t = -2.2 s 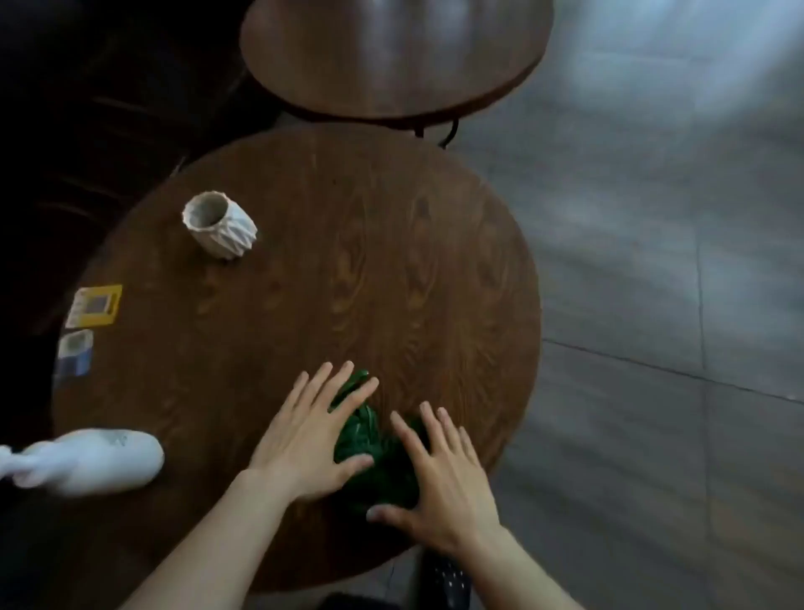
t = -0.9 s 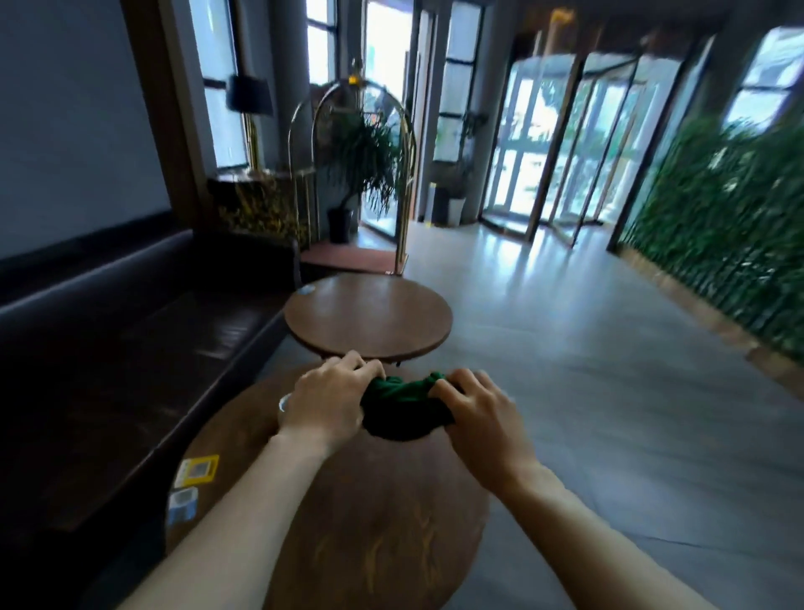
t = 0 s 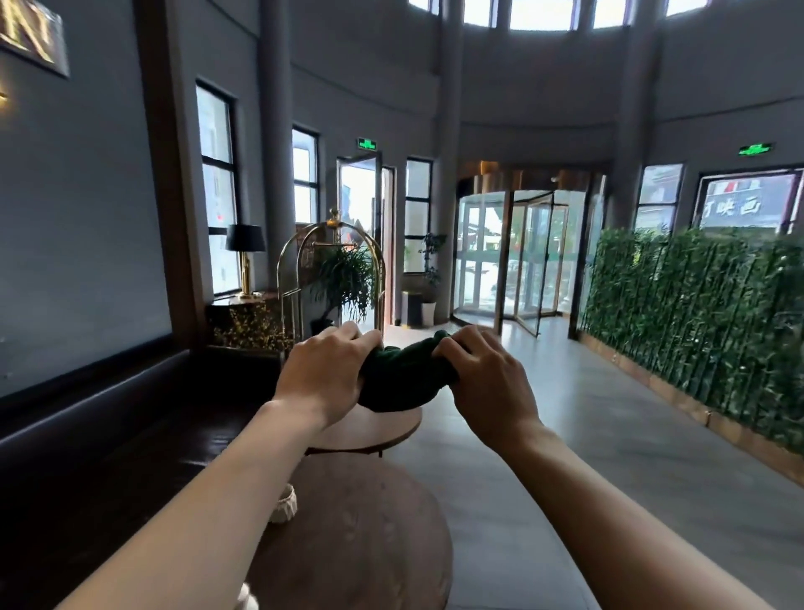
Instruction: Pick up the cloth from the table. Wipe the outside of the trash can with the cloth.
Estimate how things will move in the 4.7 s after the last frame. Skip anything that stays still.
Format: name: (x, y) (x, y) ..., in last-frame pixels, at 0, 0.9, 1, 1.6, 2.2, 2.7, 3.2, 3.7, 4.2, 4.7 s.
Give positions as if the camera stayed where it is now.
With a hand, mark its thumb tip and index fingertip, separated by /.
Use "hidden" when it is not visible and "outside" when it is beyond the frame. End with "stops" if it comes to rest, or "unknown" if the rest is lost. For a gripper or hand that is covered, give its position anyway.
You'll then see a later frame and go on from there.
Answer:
green cloth: (402, 375) (376, 458) (374, 480) outside outside outside outside outside outside outside
left hand: (367, 363)/(382, 343) (331, 448)/(349, 422) (331, 474)/(348, 448) outside outside outside outside outside outside outside
right hand: (455, 368)/(441, 349) (428, 453)/(416, 429) (425, 478)/(414, 453) outside outside outside outside outside outside outside

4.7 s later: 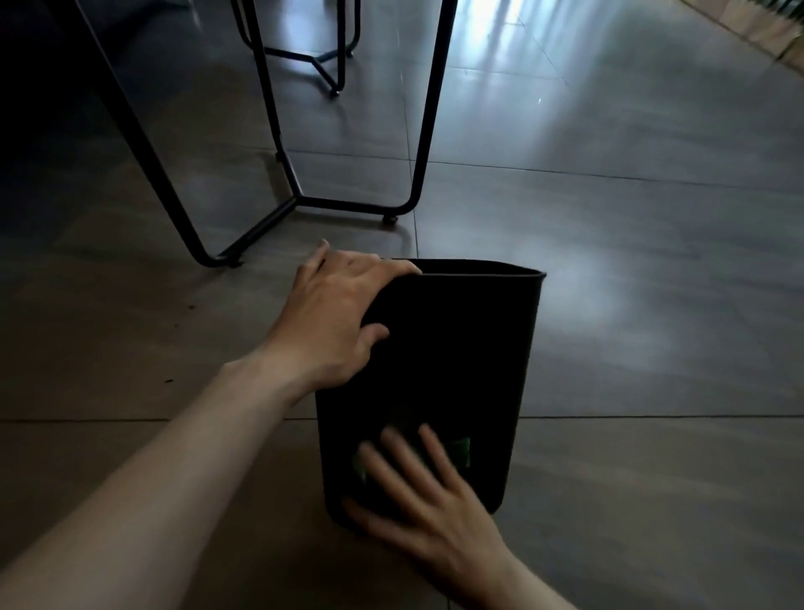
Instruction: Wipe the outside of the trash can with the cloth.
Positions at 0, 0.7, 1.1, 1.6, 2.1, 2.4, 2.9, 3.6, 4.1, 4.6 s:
green cloth: (427, 455) (463, 444) (451, 292) (476, 302) (473, 426) (481, 275) (510, 292) (467, 319) (472, 297) (492, 296)
left hand: (386, 323)/(416, 260) (382, 312)/(408, 248) (376, 307)/(398, 244) (379, 307)/(400, 244) (383, 311)/(404, 247) (381, 314)/(405, 250) (385, 315)/(413, 251) stops
right hand: (378, 523)/(347, 499) (426, 505)/(389, 490) (438, 342)/(430, 295) (477, 323)/(465, 264) (432, 474)/(398, 452) (468, 313)/(463, 274) (495, 325)/(484, 282) (456, 353)/(440, 315) (450, 330)/(441, 289) (477, 321)/(472, 273)

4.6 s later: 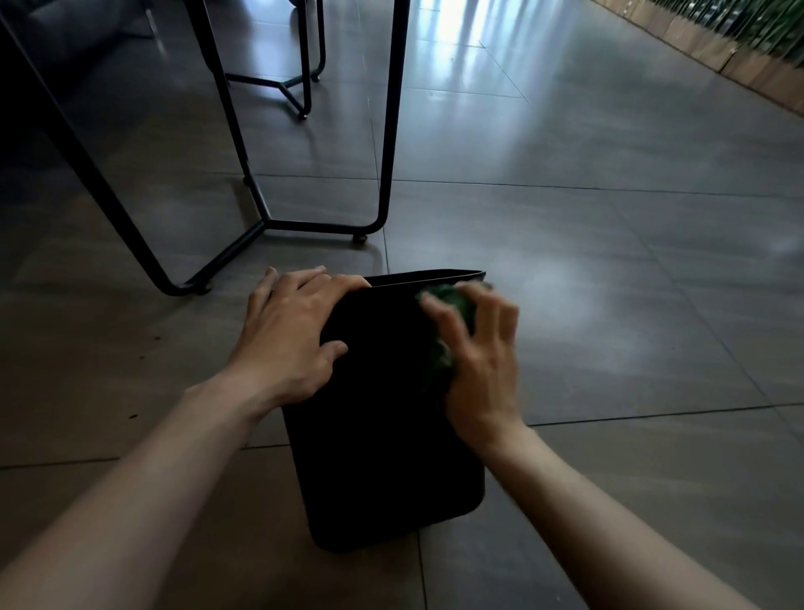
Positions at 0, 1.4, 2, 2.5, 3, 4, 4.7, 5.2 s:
green cloth: (448, 314) (545, 365) (479, 383) (362, 320) (336, 377) (336, 387) (376, 347) (375, 418)
black trash can: (384, 410) (340, 441) (334, 461) (309, 440) (304, 434) (300, 448) (303, 452) (311, 444)
left hand: (345, 338)/(368, 277) (243, 377)/(269, 339) (278, 299)/(303, 256) (293, 324)/(298, 261) (293, 323)/(303, 264) (274, 314)/(304, 275) (285, 310)/(314, 275) (285, 311)/(316, 279)
right hand: (436, 339)/(427, 294) (509, 325)/(510, 271) (395, 307)/(409, 310) (355, 293)/(402, 275) (317, 454)/(271, 434) (311, 459)/(274, 438) (321, 412)/(301, 373) (296, 484)/(267, 465)

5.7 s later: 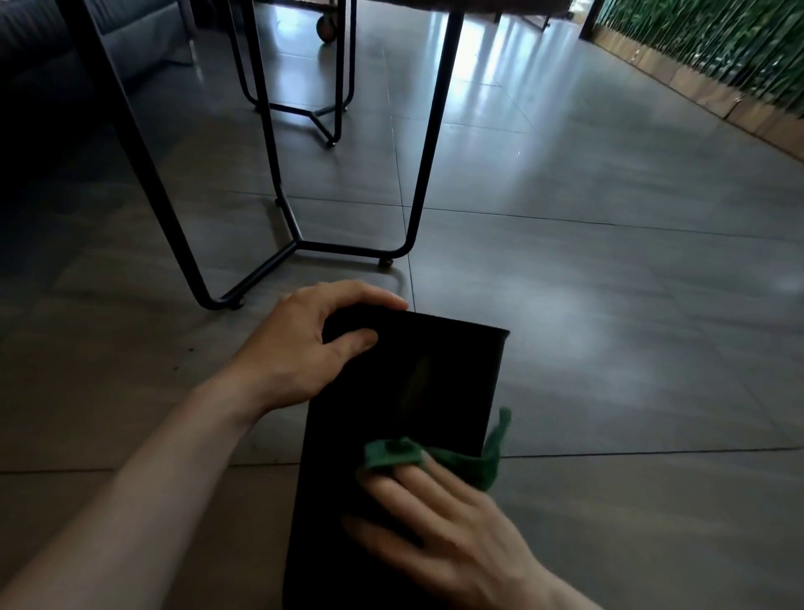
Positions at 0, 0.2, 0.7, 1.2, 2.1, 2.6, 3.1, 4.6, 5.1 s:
green cloth: (442, 460) (439, 339) (451, 370) (450, 402) (528, 420) (532, 449) (449, 336) (391, 506) (400, 490)
black trash can: (387, 459) (392, 459) (391, 455) (389, 451) (357, 457) (384, 461) (360, 458) (365, 446) (366, 448)
left hand: (370, 333)/(403, 301) (380, 332)/(413, 304) (376, 334)/(410, 301) (373, 330)/(405, 300) (338, 341)/(371, 323) (409, 358)/(416, 319) (333, 360)/(350, 328) stops
right hand: (383, 515)/(350, 499) (415, 386)/(411, 338) (413, 425)/(400, 390) (431, 458)/(414, 428) (499, 385)/(481, 377) (432, 352)/(436, 344) (422, 322)/(451, 301) (365, 530)/(321, 522) (367, 518)/(339, 504)

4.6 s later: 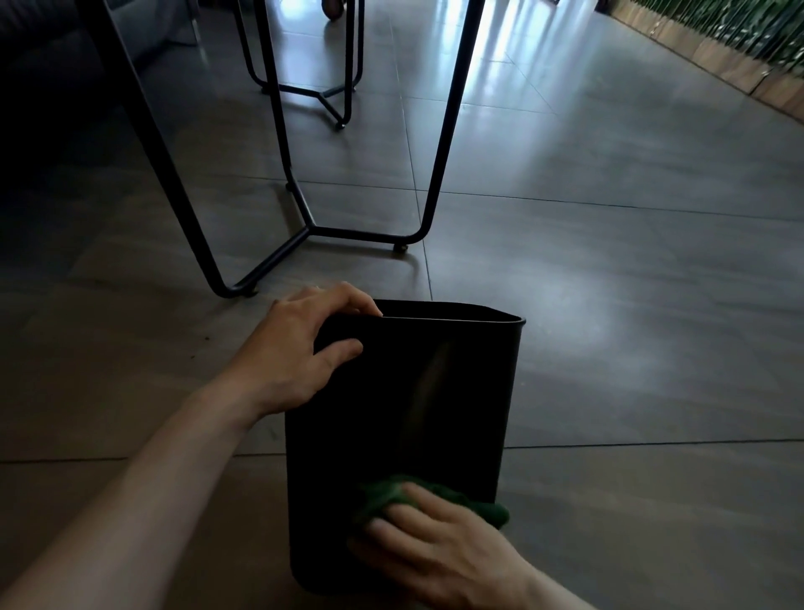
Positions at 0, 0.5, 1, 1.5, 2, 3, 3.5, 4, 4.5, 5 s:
green cloth: (421, 501) (432, 485) (441, 459) (450, 431) (475, 439) (572, 424) (608, 457) (511, 344) (416, 354) (416, 317)
black trash can: (397, 440) (399, 443) (396, 446) (398, 449) (398, 450) (379, 487) (438, 448) (417, 433) (405, 429) (410, 429)
left hand: (358, 347)/(376, 314) (357, 347)/(376, 315) (355, 349)/(373, 317) (355, 351)/(375, 319) (354, 349)/(371, 318) (324, 375)/(349, 356) (338, 325)/(354, 308) (395, 344)/(416, 258) (365, 322)/(403, 262) (353, 315)/(405, 278)
right hand: (395, 525)/(350, 516) (398, 513)/(368, 498) (422, 491)/(400, 473) (432, 476)/(416, 449) (466, 489)/(459, 449) (529, 382)/(502, 368) (507, 370)/(502, 354) (473, 312)/(480, 239) (386, 418)/(401, 359) (410, 359)/(409, 305)

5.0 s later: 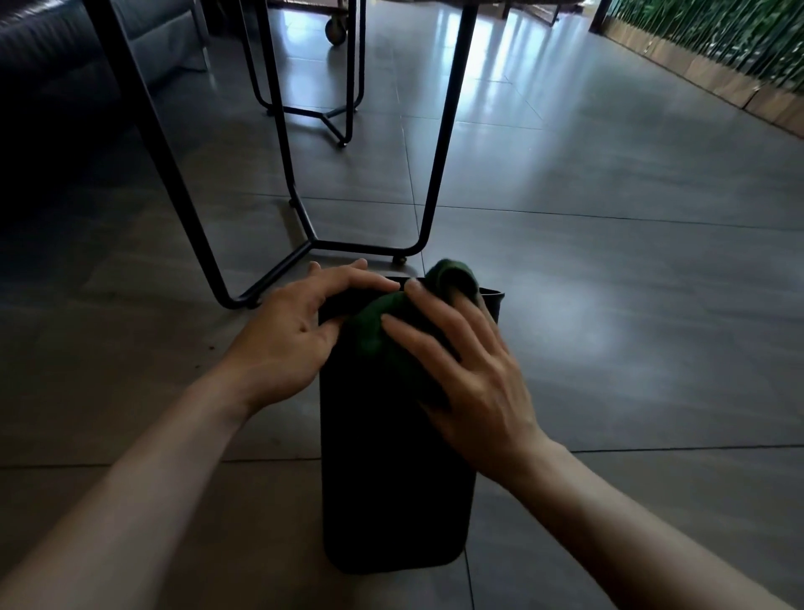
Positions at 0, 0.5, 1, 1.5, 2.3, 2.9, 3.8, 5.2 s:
green cloth: (404, 321) (415, 319) (404, 310) (410, 312) (425, 384) (442, 304) (519, 457) (531, 340)
black trash can: (400, 425) (397, 426) (396, 423) (395, 417) (394, 422) (400, 417) (394, 419) (395, 402)
left hand: (347, 319)/(394, 284) (339, 309)/(387, 284) (351, 295)/(386, 290) (355, 292)/(384, 281) (359, 295)/(386, 286) (357, 292)/(386, 285) (346, 295)/(372, 286) (274, 292)/(303, 267)
right hand: (400, 360)/(398, 310) (417, 361)/(414, 316) (393, 348)/(393, 305) (401, 343)/(418, 298) (417, 424)/(407, 391) (437, 334)/(444, 297) (530, 443)/(524, 417) (500, 336)/(503, 335)

